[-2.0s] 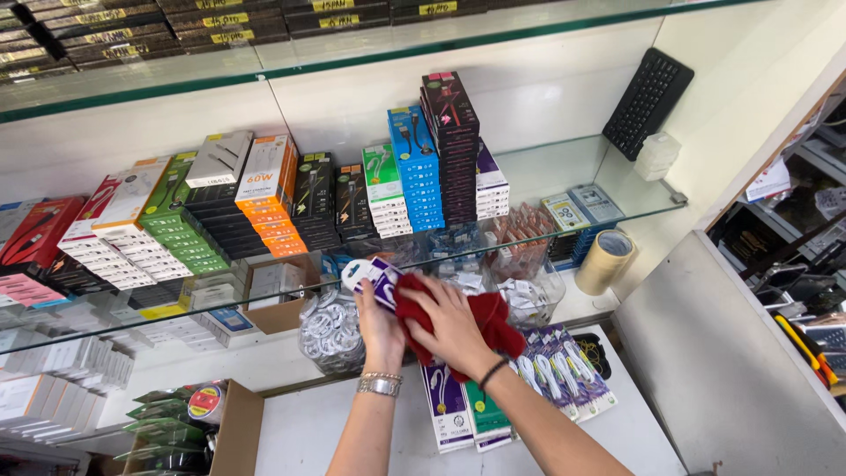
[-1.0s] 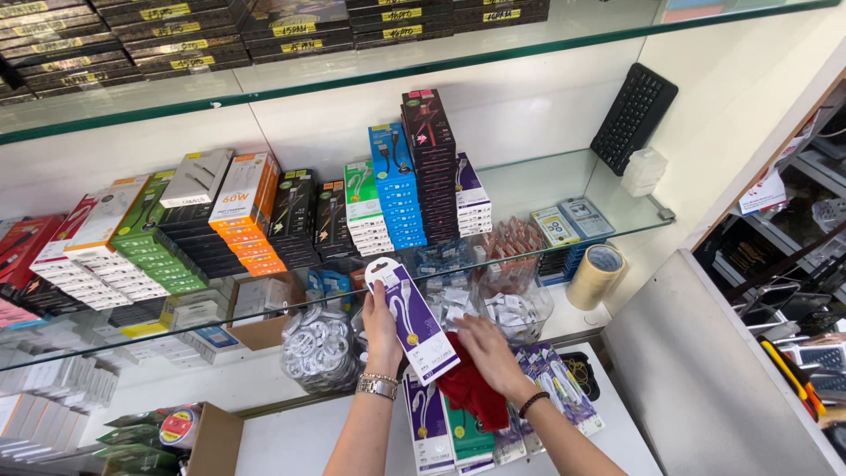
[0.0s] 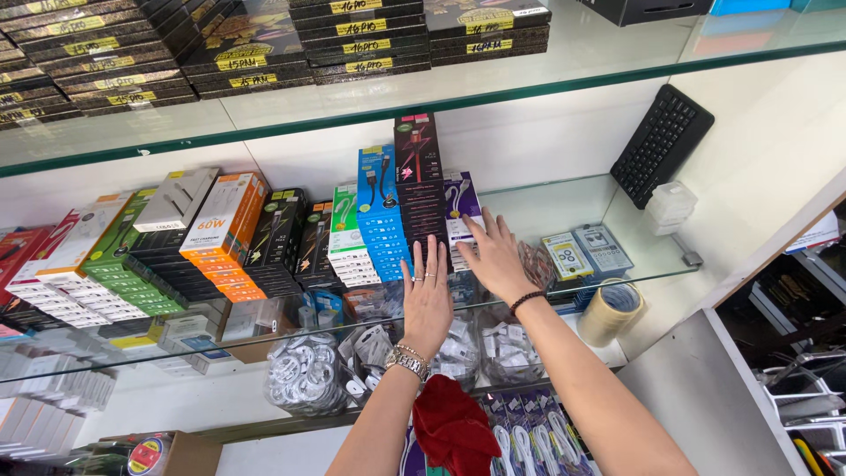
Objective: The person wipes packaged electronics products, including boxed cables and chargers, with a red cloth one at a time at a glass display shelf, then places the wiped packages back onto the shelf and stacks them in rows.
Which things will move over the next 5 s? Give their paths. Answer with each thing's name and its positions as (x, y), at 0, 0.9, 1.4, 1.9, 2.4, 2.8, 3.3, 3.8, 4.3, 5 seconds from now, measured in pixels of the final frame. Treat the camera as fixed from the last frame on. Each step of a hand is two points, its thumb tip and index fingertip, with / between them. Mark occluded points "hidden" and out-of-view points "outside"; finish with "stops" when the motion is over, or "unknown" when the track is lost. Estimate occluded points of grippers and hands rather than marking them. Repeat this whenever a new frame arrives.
red cloth: (453, 426) (466, 415) (409, 374) (435, 371) (454, 383) (454, 383) (454, 391) (487, 428) stops
purple and white cable box: (414, 457) (410, 452) (396, 452) (390, 397) (391, 407) (351, 371) (349, 363) (480, 313) (466, 200) (469, 205)
left hand: (443, 288)/(441, 242) (414, 415)/(391, 408) (394, 356)/(423, 357) (422, 375)/(412, 358) (416, 336)/(407, 313) (342, 315)/(344, 308) (328, 308)/(333, 302) (446, 277)/(441, 264) (454, 282)/(450, 239) (418, 353)/(400, 361)
right hand: (459, 248)/(467, 216) (460, 418)/(461, 374) (406, 391)/(410, 360) (430, 343)/(440, 318) (446, 328)/(427, 327) (431, 367)/(449, 344) (443, 413)/(455, 375) (502, 338)/(515, 297) (473, 239)/(482, 206) (478, 408)/(483, 359)

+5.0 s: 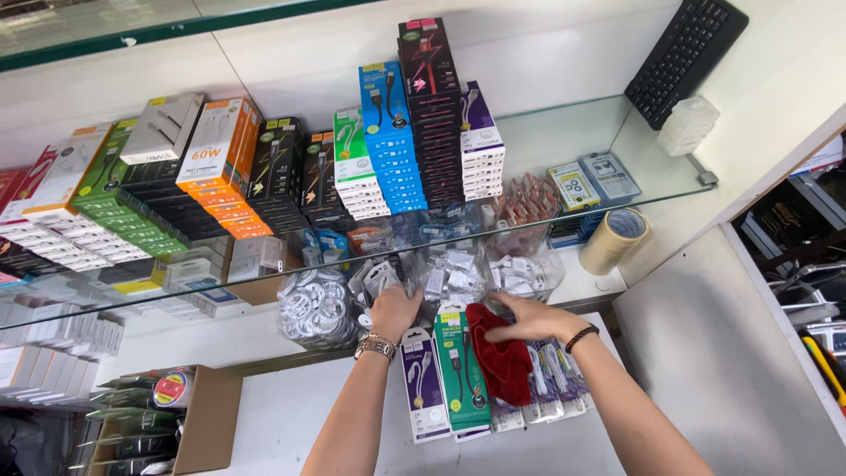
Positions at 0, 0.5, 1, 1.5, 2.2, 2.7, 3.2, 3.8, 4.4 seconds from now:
red cloth: (500, 352) (505, 336) (403, 317) (428, 280) (466, 313) (450, 309) (490, 355) stops
purple and white cable box: (424, 385) (414, 369) (418, 351) (404, 324) (349, 281) (359, 278) (489, 241) (480, 113) (486, 109)
left hand: (424, 289)/(406, 298) (424, 354)/(408, 352) (385, 279)/(430, 279) (438, 290)/(429, 264) (339, 241)/(338, 231) (327, 236)/(338, 230) (452, 203)/(445, 193) (465, 203)/(460, 154) (432, 267)/(424, 279)
right hand: (487, 336)/(489, 291) (529, 315)/(526, 304) (414, 324)/(406, 289) (430, 255)/(447, 242) (455, 284)/(460, 256) (462, 332)/(468, 318) (505, 275)/(509, 237) (483, 168)/(488, 133) (465, 314)/(469, 273)

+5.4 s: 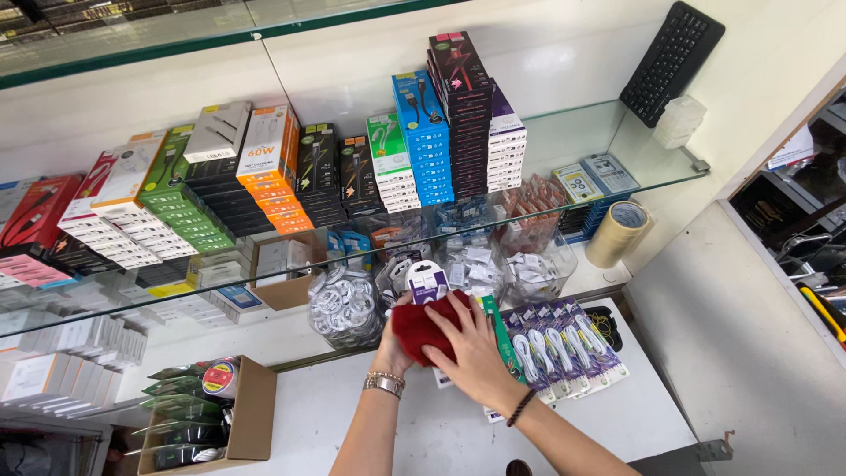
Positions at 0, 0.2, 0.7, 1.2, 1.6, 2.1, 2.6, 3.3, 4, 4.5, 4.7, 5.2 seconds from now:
red cloth: (427, 327) (442, 280) (475, 270) (460, 301) (485, 288) (479, 310) (543, 340) (543, 340) (543, 340) (537, 341) (533, 333) (524, 280)
purple and white cable box: (434, 315) (448, 326) (446, 298) (430, 275) (422, 254) (427, 272) (483, 265) (492, 109) (495, 97) (504, 96) stops
green cable box: (498, 344) (498, 344) (498, 344) (498, 344) (498, 344) (498, 344) (498, 344) (498, 344) (498, 344) (483, 356) (483, 351) (510, 343)
left hand: (404, 294)/(429, 294) (419, 277)/(444, 275) (455, 288)/(445, 269) (411, 240)/(409, 230) (409, 247)/(418, 237) (402, 243)/(404, 237) (460, 223)/(460, 225) (453, 156)/(423, 113) (453, 235)/(450, 226) (480, 328)/(436, 318) (472, 319)/(451, 310) (488, 282)/(502, 283)
right hand: (430, 350)/(432, 308) (445, 290)/(445, 256) (458, 254)/(456, 239) (448, 283)/(446, 272) (432, 279)/(437, 250) (466, 298)/(465, 272) (512, 285)/(501, 268) (481, 155)/(486, 123) (492, 146)/(498, 117) (525, 359)/(524, 309) (530, 343)/(534, 315) (500, 300)/(500, 267)

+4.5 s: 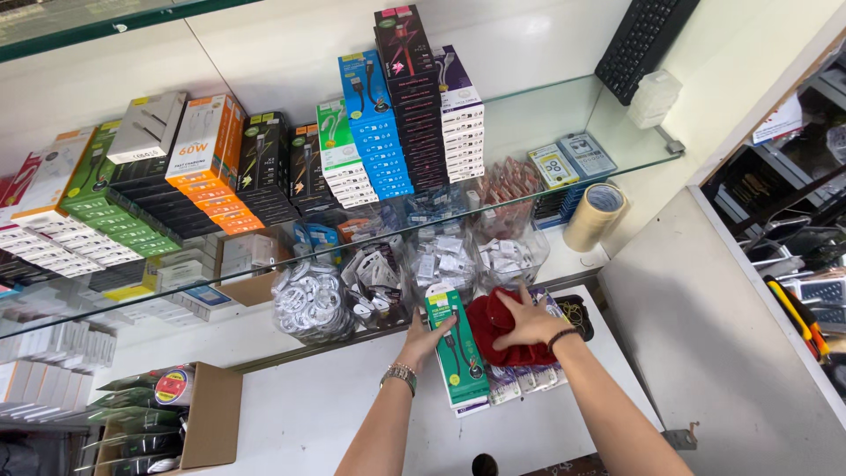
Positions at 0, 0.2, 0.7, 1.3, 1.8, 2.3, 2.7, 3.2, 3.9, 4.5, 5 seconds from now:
red cloth: (509, 331) (503, 324) (483, 276) (514, 249) (493, 290) (497, 331) (511, 348) (511, 348) (514, 350) (459, 333) (468, 261)
green cable box: (456, 346) (454, 343) (471, 339) (481, 289) (418, 271) (446, 271) (525, 193) (481, 141) (496, 134) stops
green cable box: hidden hidden (463, 367) (463, 367) (463, 367) (463, 367) (463, 367) (463, 367) (449, 358) (442, 294) (463, 319)
left hand: (455, 317)/(413, 306) (445, 309)/(426, 299) (456, 274)/(473, 273) (483, 264)/(457, 240) (393, 251)/(379, 247) (411, 247)/(417, 245) (483, 200)/(470, 189) (477, 231)/(452, 198) (433, 302)/(402, 292) (414, 273)/(434, 273) (464, 288)/(453, 262)
right hand: (500, 347)/(500, 296) (504, 331)/(508, 303) (466, 294)/(465, 260) (514, 223)/(497, 222) (472, 276)/(476, 257) (493, 317)/(494, 308) (527, 232)/(533, 195) (488, 202)/(491, 171) (488, 344)/(492, 292) (441, 323)/(444, 280) (459, 249)/(474, 221)

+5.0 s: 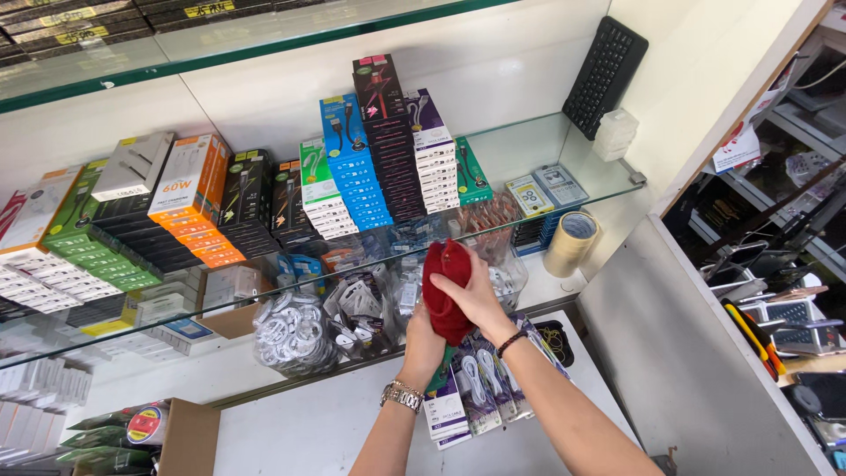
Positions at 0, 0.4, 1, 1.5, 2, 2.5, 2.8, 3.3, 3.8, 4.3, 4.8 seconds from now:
red cloth: (447, 288) (460, 283) (462, 335) (456, 345) (490, 360) (490, 360) (490, 360) (489, 363) (472, 333) (482, 276) (479, 290)
green cable box: (443, 346) (441, 336) (385, 300) (389, 307) (492, 252) (475, 161) (472, 151) (474, 169) stops
purple and white cable box: (444, 403) (444, 403) (444, 403) (444, 403) (444, 403) (444, 403) (444, 403) (429, 384) (415, 350) (445, 338) (438, 330)
left hand: (445, 315)/(435, 289) (450, 309)/(434, 286) (364, 274)/(365, 265) (339, 285)/(364, 271) (450, 243)/(442, 236) (459, 243)/(438, 215) (461, 244)/(441, 215) (421, 324)/(378, 311) (419, 327)/(412, 321) (447, 311)/(439, 299) (445, 313)/(437, 301)
right hand: (439, 276)/(453, 249) (465, 268)/(465, 254) (454, 328)/(448, 294) (462, 372)/(458, 333) (500, 292)/(493, 261) (464, 219)/(468, 188) (461, 213)/(465, 176) (467, 372)/(468, 317) (472, 337)/(471, 304) (472, 261)/(479, 245) (468, 278)/(466, 267)

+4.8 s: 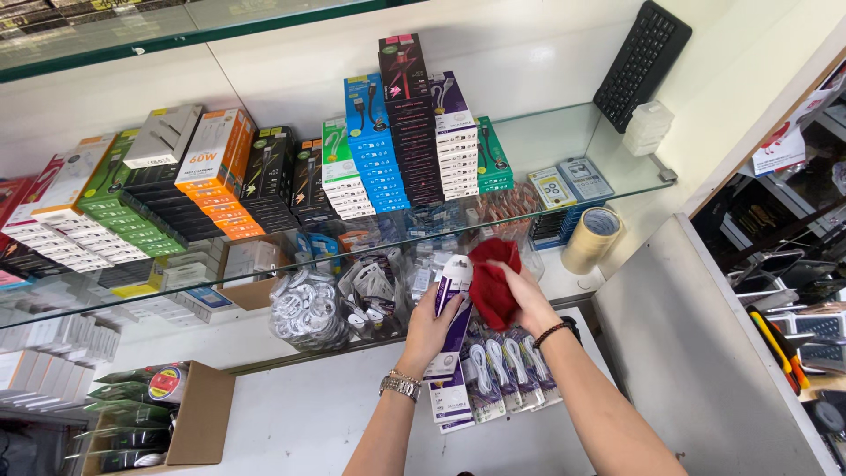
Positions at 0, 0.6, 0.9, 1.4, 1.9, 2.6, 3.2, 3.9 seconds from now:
red cloth: (494, 280) (458, 323) (432, 280) (485, 351) (492, 355) (492, 355) (488, 356) (446, 299)
purple and white cable box: (449, 317) (400, 281) (409, 273) (418, 302) (516, 194) (478, 147) (488, 140) (488, 140)
purple and white cable box: (449, 394) (449, 394) (449, 394) (449, 394) (449, 394) (449, 394) (438, 376) (450, 348)
left hand: (459, 301)/(451, 289) (385, 259)/(386, 251) (402, 265)/(412, 252) (383, 266)/(391, 266) (474, 218)/(455, 201) (474, 220)/(461, 191) (441, 347)/(414, 351) (422, 282)/(447, 280)
right hand: (484, 269)/(483, 257) (448, 318)/(445, 297) (427, 282)/(434, 252) (475, 347)/(481, 318) (518, 222)/(526, 195) (478, 195)/(484, 155) (483, 389)/(476, 332) (448, 312)/(453, 268)

